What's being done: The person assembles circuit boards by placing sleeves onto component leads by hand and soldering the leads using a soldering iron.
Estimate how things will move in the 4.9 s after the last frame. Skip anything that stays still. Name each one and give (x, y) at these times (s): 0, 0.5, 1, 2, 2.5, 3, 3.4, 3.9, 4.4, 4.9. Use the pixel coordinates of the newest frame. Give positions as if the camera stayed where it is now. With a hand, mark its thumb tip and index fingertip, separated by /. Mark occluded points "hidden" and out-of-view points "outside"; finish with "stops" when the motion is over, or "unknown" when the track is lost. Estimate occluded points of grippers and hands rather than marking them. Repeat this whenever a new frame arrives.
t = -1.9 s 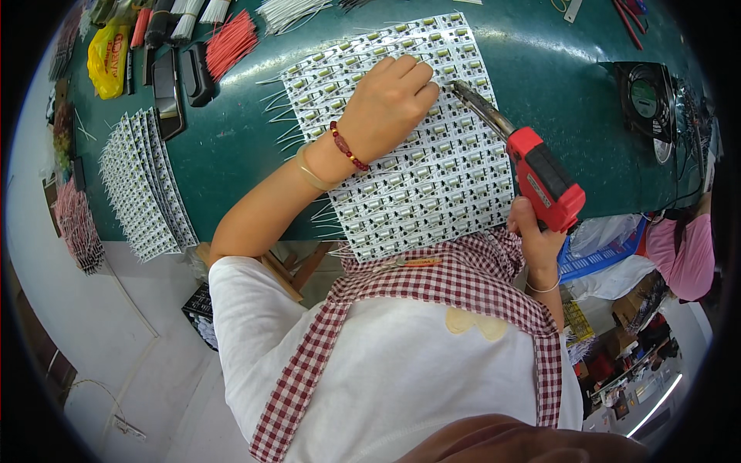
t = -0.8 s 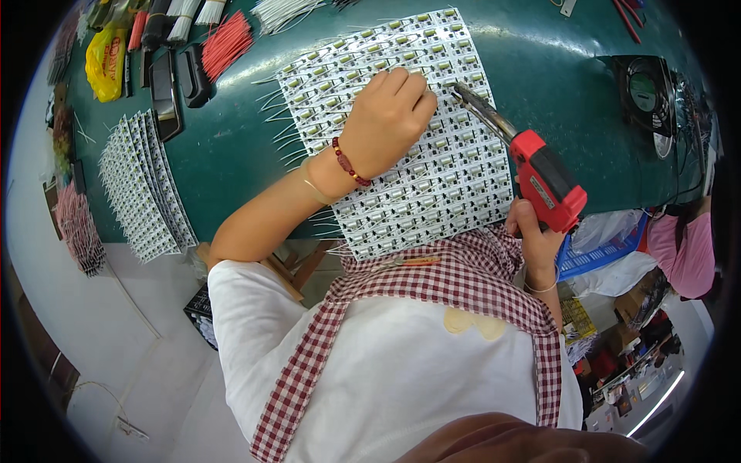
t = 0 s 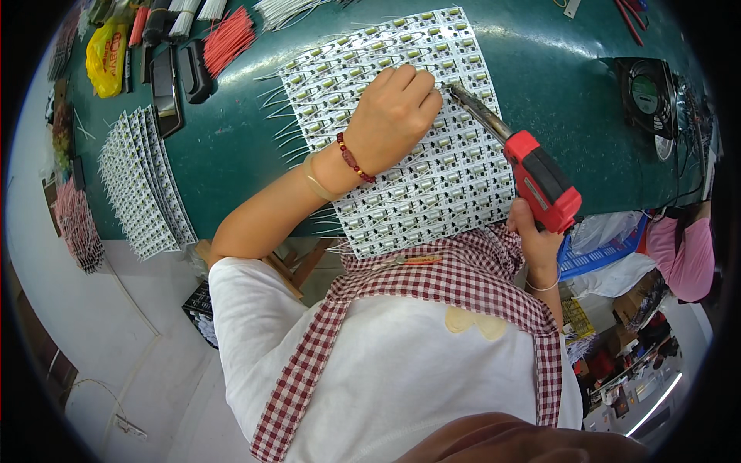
red soldering gun: (533, 175) (548, 178) (543, 187) (546, 194) (532, 191) (540, 190) (541, 193) (543, 192) (534, 198) (530, 199)
right hand: (505, 205)/(514, 193) (521, 203)/(523, 189) (521, 209)/(522, 192) (520, 216)/(521, 191) (503, 218)/(505, 213) (516, 213)/(513, 206) (514, 214)/(515, 192) (518, 215)/(519, 186) (511, 219)/(509, 203) (500, 226)/(501, 214)

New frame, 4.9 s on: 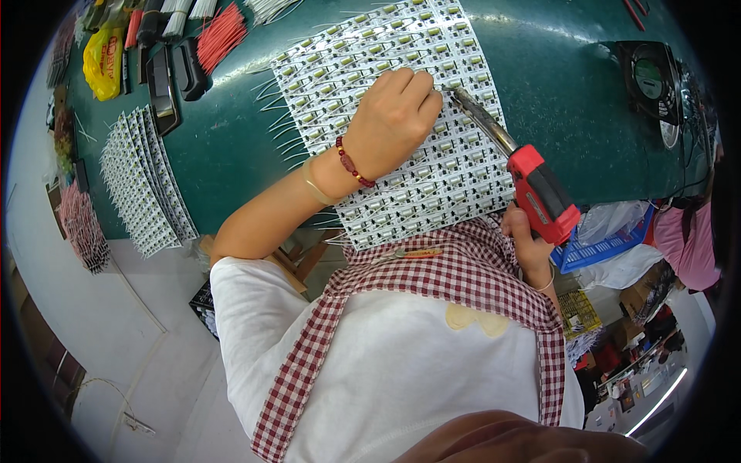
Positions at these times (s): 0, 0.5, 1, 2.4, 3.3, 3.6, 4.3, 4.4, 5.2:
red soldering gun: (534, 188) (537, 189) (573, 183) (617, 197) (617, 187) (619, 188) (620, 191) stops
left hand: (423, 107)/(435, 99) (423, 109)/(436, 100) (405, 114)/(428, 105) (603, 105)/(610, 103) outside outside outside outside outside
right hand: (503, 216)/(505, 203) (506, 217)/(506, 203) (544, 202)/(545, 180) (597, 209)/(593, 191) (598, 199)/(593, 180) (598, 199)/(596, 182) (600, 203)/(595, 184) stops

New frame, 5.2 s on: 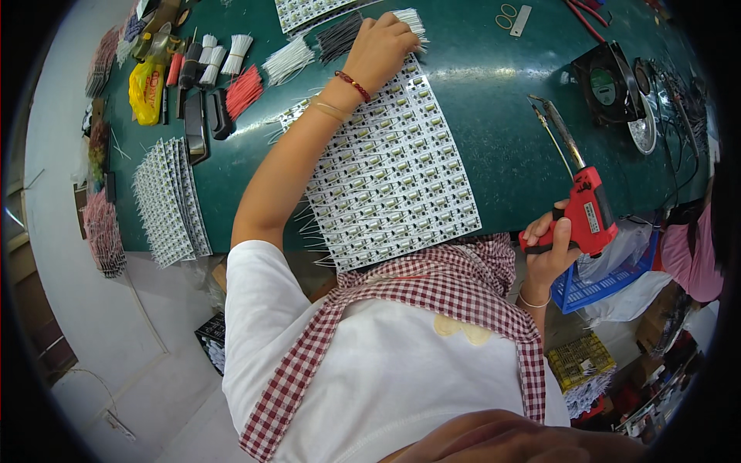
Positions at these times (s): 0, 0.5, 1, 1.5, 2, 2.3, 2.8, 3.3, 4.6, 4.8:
red soldering gun: (587, 203) (587, 205) (556, 145) (511, 146) (487, 168) (481, 178) (516, 179) (511, 203) (505, 216) (506, 217)
small bunch of white wires: hidden (406, 37) (453, 149) (466, 188) (453, 203) (444, 210) (405, 162) (400, 139) stops
left hand: (410, 46)/(413, 45) (404, 39)/(406, 36) (450, 149)/(454, 154) (456, 191)/(461, 192) (445, 208)/(445, 211) (436, 214)/(437, 216) (400, 171)/(403, 165) (390, 154)/(405, 145) stops
right hand: (566, 217)/(560, 200) (565, 220)/(561, 202) (521, 175)/(524, 147) (477, 178)/(486, 159) (455, 206)/(463, 193) (448, 215)/(457, 199) (477, 207)/(486, 184) (491, 224)/(493, 212) (481, 240)/(482, 238) (485, 237)/(486, 226)

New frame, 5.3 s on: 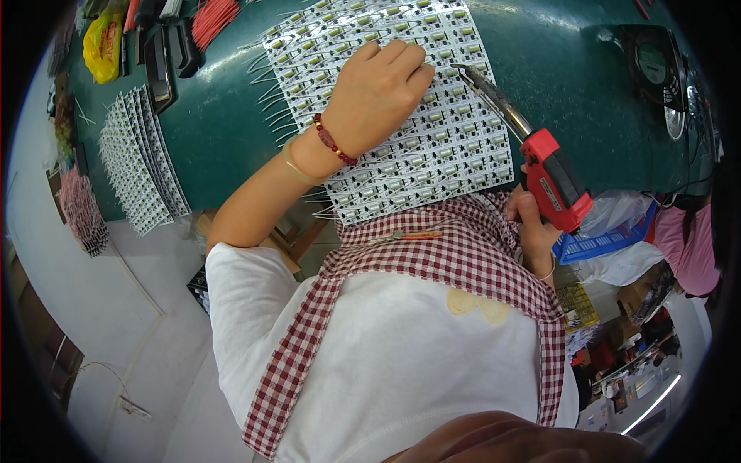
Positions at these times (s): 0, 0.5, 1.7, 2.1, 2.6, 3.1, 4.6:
red soldering gun: (548, 174) (540, 175) (534, 175) (531, 176) (542, 180) (537, 188) (543, 192)
left hand: (411, 80)/(429, 74) (412, 95)/(435, 83) (418, 97)/(435, 86) (420, 96)/(437, 85) (420, 96)/(437, 85) (420, 98)/(437, 90) (417, 103)/(433, 90)
right hand: (521, 193)/(527, 161) (515, 195)/(519, 176) (507, 198)/(509, 191) (511, 192)/(509, 195) (518, 196)/(522, 170) (507, 206)/(510, 201) (515, 210)/(511, 210)

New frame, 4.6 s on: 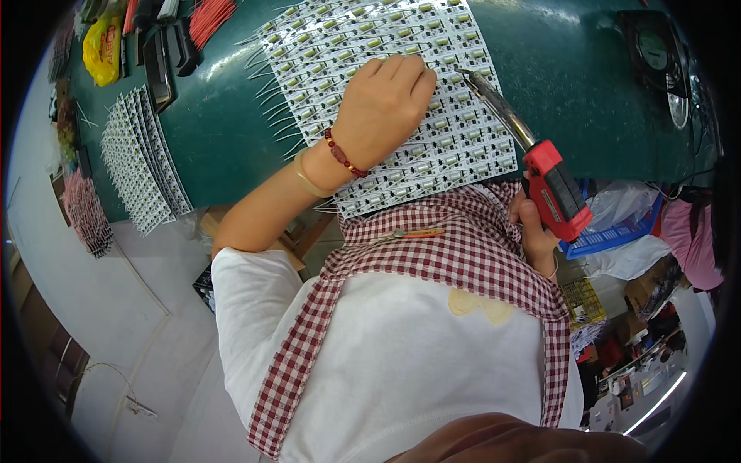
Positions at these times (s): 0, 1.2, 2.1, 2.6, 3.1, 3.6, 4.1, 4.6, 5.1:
red soldering gun: (548, 183) (540, 189) (540, 202) (534, 203) (541, 203) (534, 203) (537, 204) (545, 199) (532, 206)
left hand: (415, 94)/(430, 80) (421, 104)/(439, 92) (417, 103)/(435, 94) (420, 106)/(437, 97) stops
right hand: (519, 202)/(515, 202) (509, 205)/(514, 190) (507, 218)/(511, 205) (504, 218)/(509, 206) (508, 219)/(511, 208) (504, 219)/(508, 207) (507, 221)/(510, 207) (509, 218)/(513, 207) (504, 220)/(513, 206)

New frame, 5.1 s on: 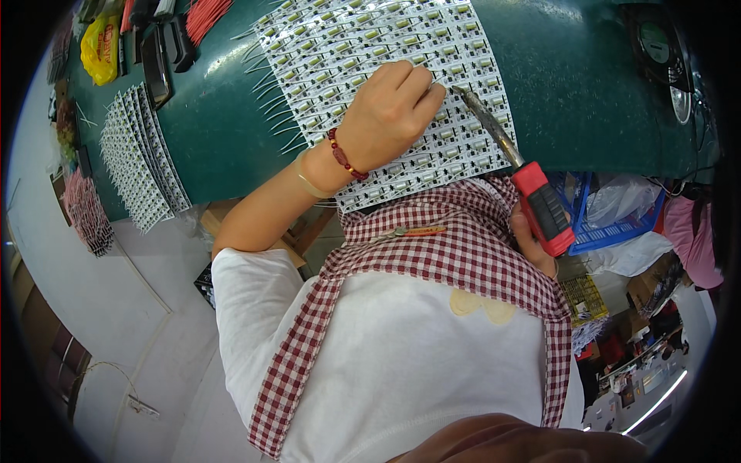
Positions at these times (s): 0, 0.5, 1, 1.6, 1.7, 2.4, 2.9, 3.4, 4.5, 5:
left hand: (421, 99)/(442, 91) (426, 100)/(443, 89) (427, 99)/(443, 90) (413, 108)/(432, 95) (416, 113)/(436, 100) (428, 109)/(443, 102) (430, 109)/(443, 101) (429, 110)/(444, 103) stops

